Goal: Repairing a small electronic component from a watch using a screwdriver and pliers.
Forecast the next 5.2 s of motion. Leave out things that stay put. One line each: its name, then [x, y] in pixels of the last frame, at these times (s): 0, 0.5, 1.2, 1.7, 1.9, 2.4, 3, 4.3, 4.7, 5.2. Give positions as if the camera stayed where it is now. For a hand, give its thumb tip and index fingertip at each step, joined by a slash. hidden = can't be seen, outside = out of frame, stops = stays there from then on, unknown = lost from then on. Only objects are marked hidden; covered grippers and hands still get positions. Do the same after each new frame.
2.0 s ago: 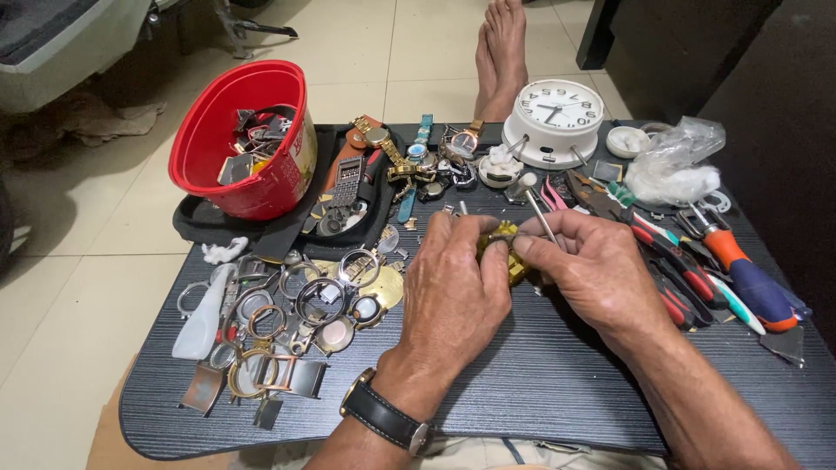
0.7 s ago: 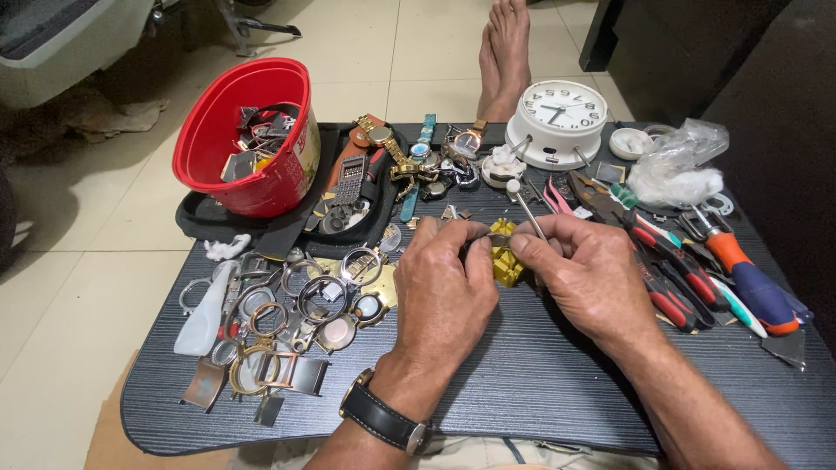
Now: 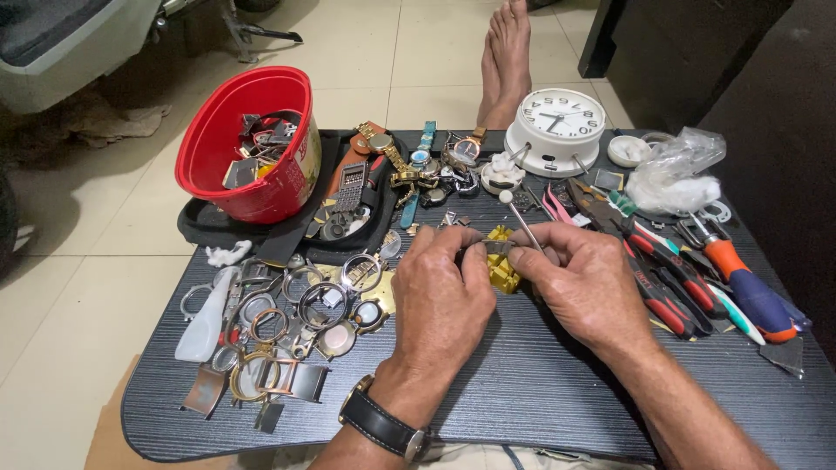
small watchmaker's hammer: [532, 238] [530, 237] [533, 237] [537, 235] [537, 234] [536, 234] [537, 235] [537, 236] [542, 228] [584, 201]
yellow watch band holder block: [502, 261] [502, 261] [500, 261] [506, 261] [504, 261] [503, 261] [503, 261] [511, 262] [520, 261] [520, 261]
thin steel pin punch: hidden hidden hidden [471, 225] [471, 224] [467, 223] [467, 222] [493, 224] [499, 219] [507, 224]
left hand: [472, 252]/[482, 244] [475, 259]/[486, 249] [459, 236]/[458, 192] [479, 229]/[487, 230] [478, 228]/[493, 236] [470, 223]/[481, 228] [468, 223]/[479, 229] [489, 233]/[494, 221] [497, 232]/[502, 224] [502, 243]/[500, 237]
right hand: [518, 260]/[515, 243] [521, 260]/[514, 241] [518, 259]/[517, 243] [520, 254]/[518, 243] [520, 254]/[520, 243] [520, 254]/[520, 242] [521, 253]/[520, 244] [520, 248]/[517, 245] [546, 238]/[529, 233] [586, 216]/[582, 193]

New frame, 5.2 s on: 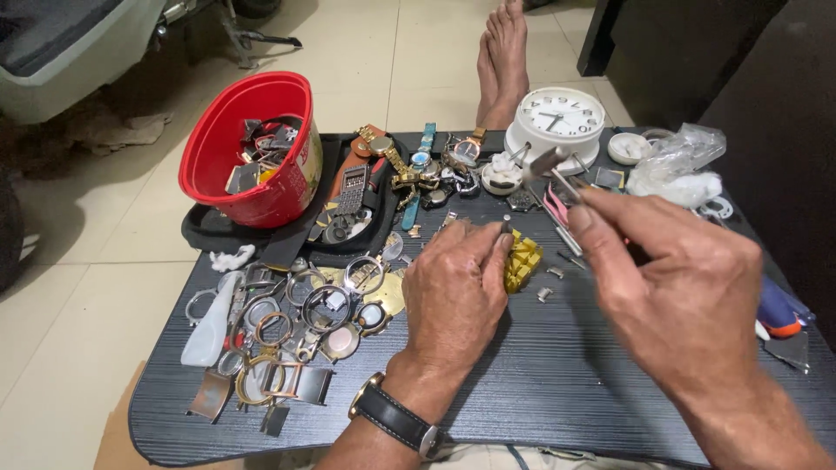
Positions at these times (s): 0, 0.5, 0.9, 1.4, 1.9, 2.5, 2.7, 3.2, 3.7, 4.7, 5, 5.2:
small watchmaker's hammer: [583, 201] [553, 230] [553, 234] [539, 234] stops
thin steel pin punch: [507, 225] [506, 226] [507, 227] [490, 222] [475, 225] [478, 224] stops
left hand: [502, 244]/[500, 238] [502, 242]/[501, 246] [504, 243]/[503, 244] [492, 235]/[500, 233] [481, 235]/[490, 245] [488, 233]/[495, 247] [487, 233]/[494, 250] [490, 234]/[493, 253] [489, 233]/[494, 251] [490, 232]/[492, 248] [488, 233]/[493, 244] [486, 234]/[495, 238]
right hand: [585, 216]/[581, 193] [566, 248]/[566, 230] [567, 251]/[556, 233] [520, 256]/[530, 245] stops

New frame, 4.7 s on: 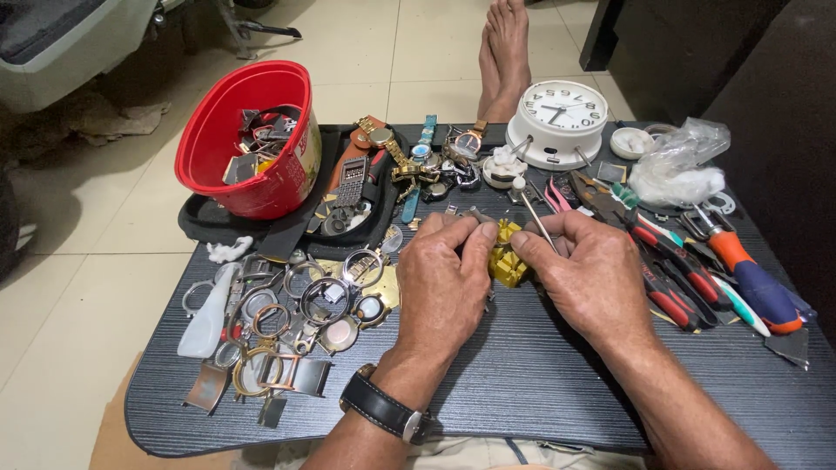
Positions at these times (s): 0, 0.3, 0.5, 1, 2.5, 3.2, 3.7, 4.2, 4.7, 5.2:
small watchmaker's hammer: [542, 227] [542, 226] [541, 226] [557, 211] [534, 238] [542, 232] [534, 227] [544, 225] [574, 228] [571, 237]
thin steel pin punch: [479, 215] [479, 215] [483, 214] [502, 217] [498, 226] [476, 211] [476, 207] [467, 207] [456, 209] [456, 208]
silver watch with partial link band: hidden hidden hidden hidden hidden hidden [495, 235] [489, 233] [484, 230] [476, 228]
left hand: [489, 224]/[491, 240] [487, 224]/[492, 236] [485, 225]/[494, 230] [499, 235]/[500, 232] [499, 247]/[502, 236] [485, 222]/[480, 225] [483, 213]/[492, 218] [481, 219]/[482, 215] [472, 219]/[471, 212] [472, 226]/[470, 217]
right hand: [522, 248]/[529, 239] [521, 247]/[528, 238] [521, 246]/[529, 237] [561, 225]/[560, 209] [547, 253]/[535, 251] [529, 250]/[523, 243] [507, 246]/[500, 243] [510, 244]/[504, 240] [532, 225]/[533, 217] [508, 283]/[542, 223]

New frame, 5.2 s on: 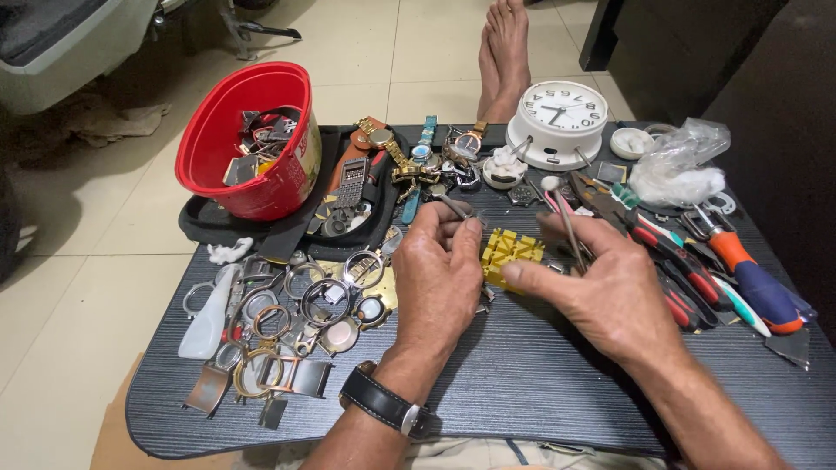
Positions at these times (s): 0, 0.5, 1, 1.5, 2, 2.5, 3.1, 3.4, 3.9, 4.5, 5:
small watchmaker's hammer: [572, 238] [652, 247] [580, 237] [528, 242] [569, 234] [546, 241] [544, 248] [549, 243] [545, 242] stops
yellow watch band holder block: [512, 260] [592, 262] [537, 258] [500, 274] [536, 272] hidden hidden hidden hidden hidden hidden
thin steel pin punch: [457, 209] [457, 207] [434, 201] [418, 199] [483, 213] [475, 210] [457, 218] hidden hidden hidden hidden
silver watch with partial link band: [478, 228] [478, 225] [459, 225] [461, 226] [488, 231] [493, 238] [464, 226] [453, 224] stops
small silver band link piece: hidden hidden hidden hidden hidden [506, 228] [509, 227] [519, 215] [514, 216] [516, 217] [509, 221]
left hand: [474, 227]/[472, 218] [477, 222]/[476, 216] [457, 214]/[449, 201] [442, 208]/[435, 204] [498, 232]/[502, 227] [489, 219]/[496, 238] [458, 236]/[452, 199] [497, 232]/[509, 236] [482, 223]/[493, 239] [473, 222]/[488, 228] [494, 229]/[503, 229]
right hand: [509, 284]/[544, 224] [581, 290]/[618, 235] [529, 279]/[564, 236] [494, 291]/[517, 257] [531, 245]/[540, 232] [513, 236]/[507, 246] [515, 231]/[507, 247] [525, 222]/[515, 231] [519, 225]/[512, 237] [520, 229]/[511, 239] [514, 236]/[505, 241]

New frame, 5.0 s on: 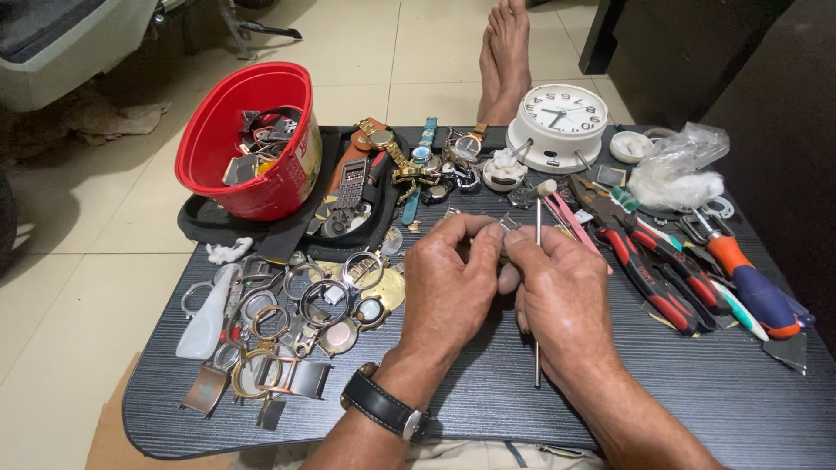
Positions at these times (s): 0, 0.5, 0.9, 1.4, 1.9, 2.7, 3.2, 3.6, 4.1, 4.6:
small watchmaker's hammer: [538, 245] [584, 267] [581, 264] [581, 263] stops
thin steel pin punch: hidden hidden hidden hidden [495, 251] hidden hidden hidden hidden [510, 231]
small silver band link piece: [508, 225] [507, 258] [500, 257] hidden hidden [541, 246] stops
left hand: [494, 233]/[503, 233] [474, 241]/[475, 240] [507, 264]/[487, 247] [502, 244]/[497, 248] [524, 251]/[521, 255] [530, 263]/[536, 258] [528, 260]/[535, 257] [526, 260]/[533, 263] [523, 259]/[526, 263] [535, 268]/[542, 242]
right hand: [514, 240]/[504, 245] [552, 272]/[562, 255] [552, 271]/[556, 255] [549, 266]/[546, 259] [550, 262]/[537, 269] [560, 256]/[548, 273] [564, 258]/[557, 283] [564, 256]/[554, 279] [561, 258]/[554, 282] [569, 255]/[561, 280]

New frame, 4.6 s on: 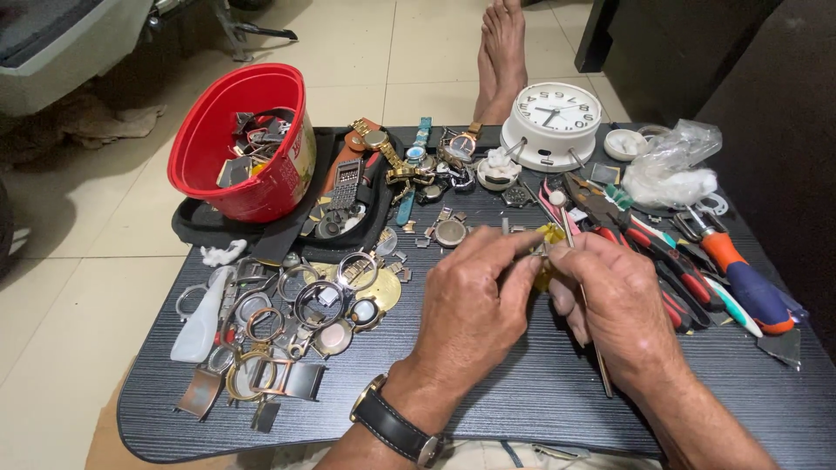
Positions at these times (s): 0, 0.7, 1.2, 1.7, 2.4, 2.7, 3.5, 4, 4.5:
small watchmaker's hammer: [573, 255] [588, 259] [587, 259] [587, 260] [593, 255] [590, 256] [638, 250] [616, 256] [666, 262]
thin steel pin punch: [506, 228] [497, 212] [508, 218] [506, 224] [486, 216] [488, 219] [506, 216] [524, 243] [513, 237]
left hand: [531, 265]/[538, 240] [520, 240]/[521, 240] [527, 245]/[530, 241] [523, 252]/[531, 240] [505, 243]/[508, 222] [512, 245]/[514, 240] [507, 233]/[499, 241] [520, 259]/[515, 284] [510, 250]/[508, 244]
right hand: [565, 252]/[557, 278] [565, 263]/[558, 238] [561, 263]/[556, 236] [549, 249]/[554, 239] [558, 245]/[559, 238] [546, 249]/[559, 239] [614, 244]/[604, 239] [591, 253]/[587, 246] [641, 258]/[632, 255]

